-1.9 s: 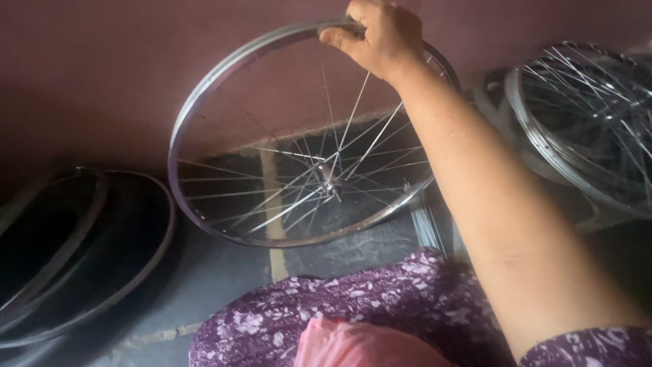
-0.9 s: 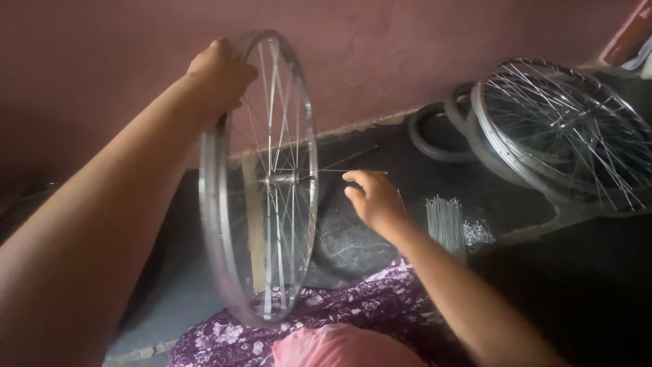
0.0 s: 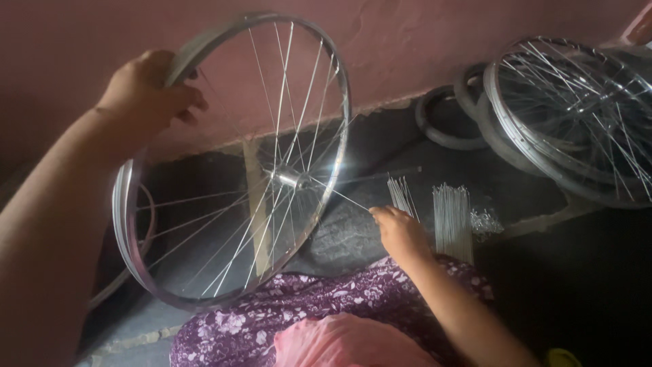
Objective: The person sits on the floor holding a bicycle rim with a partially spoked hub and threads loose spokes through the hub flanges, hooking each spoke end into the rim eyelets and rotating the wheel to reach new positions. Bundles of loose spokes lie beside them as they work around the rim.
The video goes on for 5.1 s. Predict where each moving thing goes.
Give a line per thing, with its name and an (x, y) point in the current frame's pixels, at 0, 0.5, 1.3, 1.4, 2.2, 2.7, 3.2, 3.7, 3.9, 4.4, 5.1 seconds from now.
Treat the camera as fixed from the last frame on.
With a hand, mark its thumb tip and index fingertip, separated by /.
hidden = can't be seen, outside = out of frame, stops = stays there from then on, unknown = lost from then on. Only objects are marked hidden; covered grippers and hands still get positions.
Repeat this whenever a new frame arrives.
partially spoked bicycle wheel: (248, 166) (246, 162) (254, 167) (254, 171) (253, 162) (241, 170) (245, 172) (252, 154) (249, 144) (255, 139) (266, 146)
left hand: (194, 98)/(189, 79) (160, 137)/(141, 126) (199, 254)/(164, 246) (185, 220)/(155, 208) (218, 284)/(178, 259) (181, 268)/(164, 252) (204, 278)/(166, 253) (186, 156)/(178, 124) (162, 134)/(164, 94) (134, 133)/(139, 100) (213, 97)/(178, 48)
right hand: (380, 219)/(371, 210) (365, 225)/(359, 213) (369, 228)/(359, 215) (365, 229)/(355, 215) (374, 234)/(362, 220) (376, 240)/(365, 224) (377, 237)/(368, 223) (375, 224)/(367, 216) (345, 254)/(339, 249) (371, 265)/(369, 262) (358, 256)/(359, 253)

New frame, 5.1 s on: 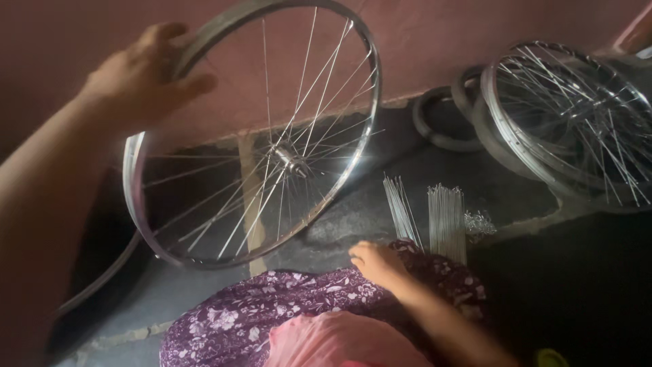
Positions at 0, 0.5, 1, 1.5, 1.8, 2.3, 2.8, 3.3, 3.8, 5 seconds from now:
partially spoked bicycle wheel: (261, 141) (258, 156) (248, 164) (247, 165) (251, 167) (250, 162) (245, 160) (246, 161) (249, 161) (252, 159)
left hand: (207, 88)/(172, 37) (226, 93)/(218, 70) (213, 106)/(209, 79) (215, 108)/(199, 73) (221, 122)/(204, 69) (207, 115)/(196, 61) (197, 116)/(185, 63) (197, 119)/(184, 63) (204, 125)/(189, 71) (197, 116)/(174, 61)
right hand: (351, 255)/(351, 253) (325, 135)/(328, 137) (274, 131)/(261, 104) (275, 150)/(246, 108) (266, 138)/(260, 119) (258, 128)/(268, 129) (254, 129)/(258, 133) (268, 130)/(273, 135) (254, 111)/(252, 111) (253, 142)/(240, 122)

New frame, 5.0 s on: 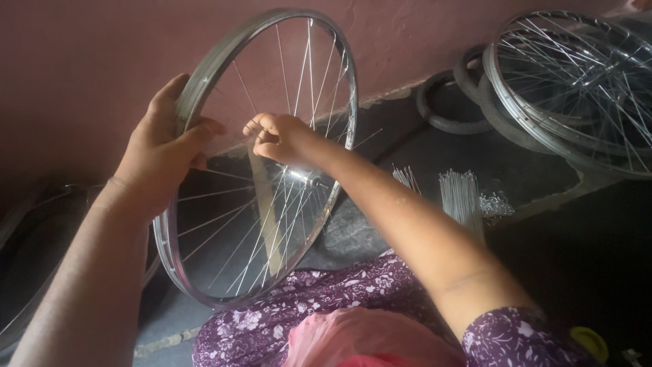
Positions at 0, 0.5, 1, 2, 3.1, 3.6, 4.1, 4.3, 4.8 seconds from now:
partially spoked bicycle wheel: (263, 165) (262, 159) (262, 156) (269, 159) (310, 127) (322, 122) (334, 116) (322, 121) (291, 142)
left hand: (207, 131)/(181, 82) (219, 120)/(198, 75) (224, 115)/(203, 69) (219, 97)/(177, 51) (238, 41)/(234, 32) unknown
right hand: (263, 149)/(248, 131) (282, 139)/(283, 117) (290, 144)/(297, 139) (230, 131)/(240, 125) (260, 75)/(258, 64) (321, 46)/(318, 42) (324, 52)/(312, 39) (312, 60)/(300, 48) (277, 100)/(270, 98)

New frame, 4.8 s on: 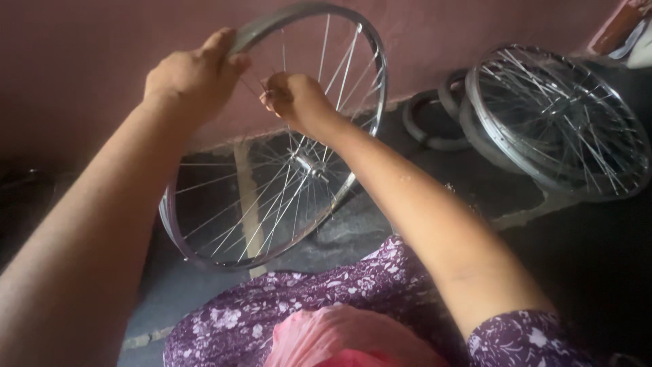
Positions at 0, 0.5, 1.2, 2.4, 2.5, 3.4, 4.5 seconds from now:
partially spoked bicycle wheel: (280, 143) (273, 147) (264, 162) (262, 169) (265, 169) (258, 168) (255, 166)
left hand: (245, 54)/(226, 28) (239, 65)/(219, 36) (200, 108)/(176, 72) (177, 155)/(152, 114) (180, 152)/(156, 109) (160, 154)/(132, 111) (157, 152)/(131, 111)
right hand: (268, 100)/(262, 98) (262, 103)/(265, 103) (336, 163)/(339, 158) (293, 128)/(292, 83) (297, 126)/(297, 82) (314, 123)/(326, 86) (286, 138)/(280, 131)

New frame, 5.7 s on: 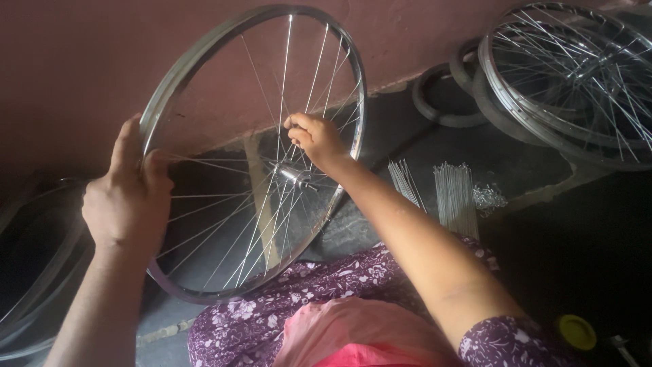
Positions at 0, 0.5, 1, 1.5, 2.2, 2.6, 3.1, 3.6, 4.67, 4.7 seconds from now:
partially spoked bicycle wheel: (260, 159) (239, 156) (240, 156) (248, 155) (250, 161) (250, 162) (258, 153) stops
left hand: (160, 155)/(131, 116) (102, 159)/(86, 130) (103, 154)/(88, 121) (125, 147)/(110, 116) (134, 157)/(117, 147) (181, 79)/(180, 63) (194, 49)/(193, 40) (186, 59)/(184, 49) (189, 55)/(191, 38) (189, 54)/(191, 37)
right hand: (292, 131)/(287, 126) (324, 131)/(322, 128) (343, 159)/(344, 150) (334, 169)/(333, 173) (361, 150)/(358, 148) (362, 154)/(359, 153) (370, 159)/(367, 157) (295, 241)/(286, 246) (317, 268)/(311, 263) (319, 270)/(312, 264)

